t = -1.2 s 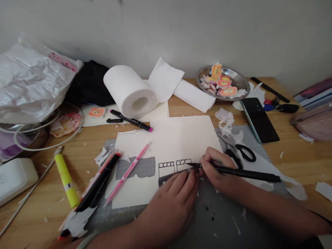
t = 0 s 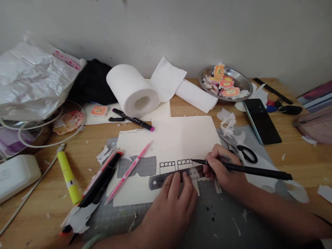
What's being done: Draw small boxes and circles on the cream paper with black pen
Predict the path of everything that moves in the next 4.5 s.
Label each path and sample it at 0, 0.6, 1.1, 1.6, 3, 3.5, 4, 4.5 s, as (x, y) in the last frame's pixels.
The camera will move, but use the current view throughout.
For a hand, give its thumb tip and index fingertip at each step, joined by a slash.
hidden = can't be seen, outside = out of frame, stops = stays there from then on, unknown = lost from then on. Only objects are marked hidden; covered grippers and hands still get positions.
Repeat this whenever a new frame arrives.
long black drawing pen: (239, 169) (237, 171) (228, 170) (230, 162) (209, 159) (198, 166) stops
right hand: (206, 157)/(213, 167) (204, 157)/(211, 167) (194, 154)/(200, 162) (198, 148)/(204, 156) (189, 159)/(190, 160) (180, 168)/(182, 170) (180, 168)/(183, 173) (180, 171)/(181, 174)

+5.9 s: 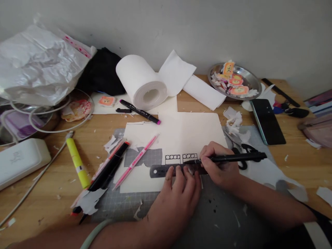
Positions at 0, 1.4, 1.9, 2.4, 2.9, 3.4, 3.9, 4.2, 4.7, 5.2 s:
long black drawing pen: (224, 158) (233, 153) (211, 171) (207, 171) (206, 174) (209, 175) (208, 174) (211, 174) (206, 173) (199, 197)
metal ruler: (190, 169) (190, 169) (190, 172) (189, 172) (189, 172) (189, 172) (189, 172) (189, 172) (192, 174) (193, 202)
left hand: (192, 191)/(197, 174) (193, 191)/(198, 174) (195, 195)/(198, 180) (196, 196)/(198, 181) (196, 196)/(197, 182) (197, 197)/(199, 181) (197, 197)/(198, 181) (196, 196)/(198, 180) (198, 200)/(198, 185) (103, 235)/(115, 209)
right hand: (201, 159)/(208, 165) (210, 155)/(219, 163) (188, 169)/(192, 171) (187, 168)/(188, 170) (186, 171)/(188, 173) (188, 170)/(192, 173) (187, 168)/(189, 171) (189, 169)/(190, 171) (190, 168)/(187, 168) (183, 190)/(178, 179)

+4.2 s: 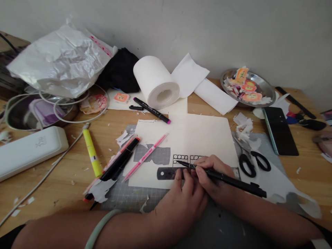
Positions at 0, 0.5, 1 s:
long black drawing pen: (220, 177) (215, 176) (208, 198)
metal ruler: (197, 173) (200, 175) (201, 202)
left hand: (202, 198)/(204, 182) (204, 202)/(204, 187) (116, 222)/(127, 199)
right hand: (197, 170)/(199, 172) (198, 169)/(195, 168) (192, 190)/(187, 178)

